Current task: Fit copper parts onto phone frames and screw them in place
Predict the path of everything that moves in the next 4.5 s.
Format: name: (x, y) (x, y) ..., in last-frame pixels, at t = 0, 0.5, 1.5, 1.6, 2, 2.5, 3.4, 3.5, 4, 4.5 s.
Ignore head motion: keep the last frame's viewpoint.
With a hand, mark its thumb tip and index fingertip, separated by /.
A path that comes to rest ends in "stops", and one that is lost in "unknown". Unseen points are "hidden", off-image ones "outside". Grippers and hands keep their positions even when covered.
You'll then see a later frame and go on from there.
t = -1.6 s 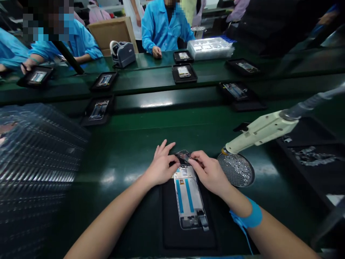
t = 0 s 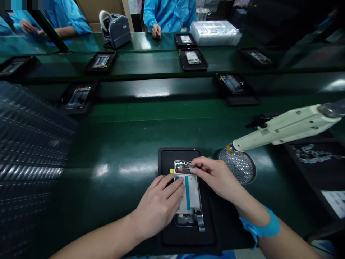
pale green electric screwdriver: (280, 128) (280, 128) (280, 128) (280, 128) (280, 128) (280, 128) (280, 128) (280, 128) (296, 121) (286, 130)
left hand: (182, 196)/(187, 187) (182, 196)/(187, 187) (179, 194)/(183, 177) (179, 194)/(183, 176) (177, 193)/(183, 177) (178, 183)/(182, 168) (182, 178)/(184, 166) (181, 179)/(183, 166) (180, 179)/(183, 159) (183, 175)/(189, 166)
right hand: (192, 168)/(189, 168) (192, 167)/(188, 169) (192, 191)/(184, 173) (191, 190)/(183, 172) (187, 184)/(177, 167) (199, 182)/(191, 165) (200, 180)/(193, 166) (200, 181)/(192, 166) (248, 131)/(275, 112) (249, 126)/(258, 120)

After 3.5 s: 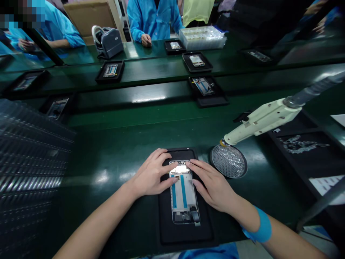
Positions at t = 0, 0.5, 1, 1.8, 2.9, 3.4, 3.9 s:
pale green electric screwdriver: (263, 119) (267, 117) (262, 125) (282, 127) (193, 155) stops
left hand: (177, 178)/(179, 166) (176, 179)/(178, 159) (179, 175)/(184, 165) (182, 180)/(186, 167) (187, 183)/(188, 168) stops
right hand: (194, 178)/(187, 165) (232, 128)/(255, 109) (233, 124)/(241, 117) (243, 122)/(255, 116) (180, 151)/(186, 143) stops

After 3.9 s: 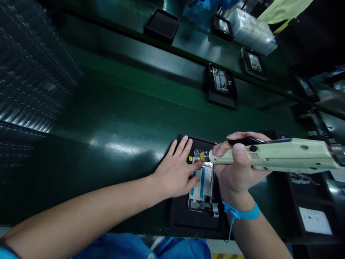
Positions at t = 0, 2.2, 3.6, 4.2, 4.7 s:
black tray with phone frame: (201, 183) (159, 50) (136, 31) stops
pale green electric screwdriver: (272, 155) (302, 159) hidden hidden (329, 149)
left hand: (199, 178)/(204, 163) (144, 85)/(145, 80) unknown
right hand: (231, 144)/(248, 137) (285, 147)/(274, 143) unknown

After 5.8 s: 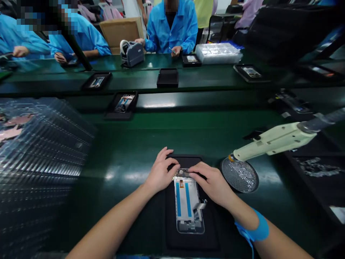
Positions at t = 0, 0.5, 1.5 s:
left hand: (175, 165)/(178, 167) (176, 179)/(177, 179) (175, 177)/(176, 169)
right hand: (192, 172)/(186, 172) (191, 170)/(185, 172) (192, 179)/(182, 171)

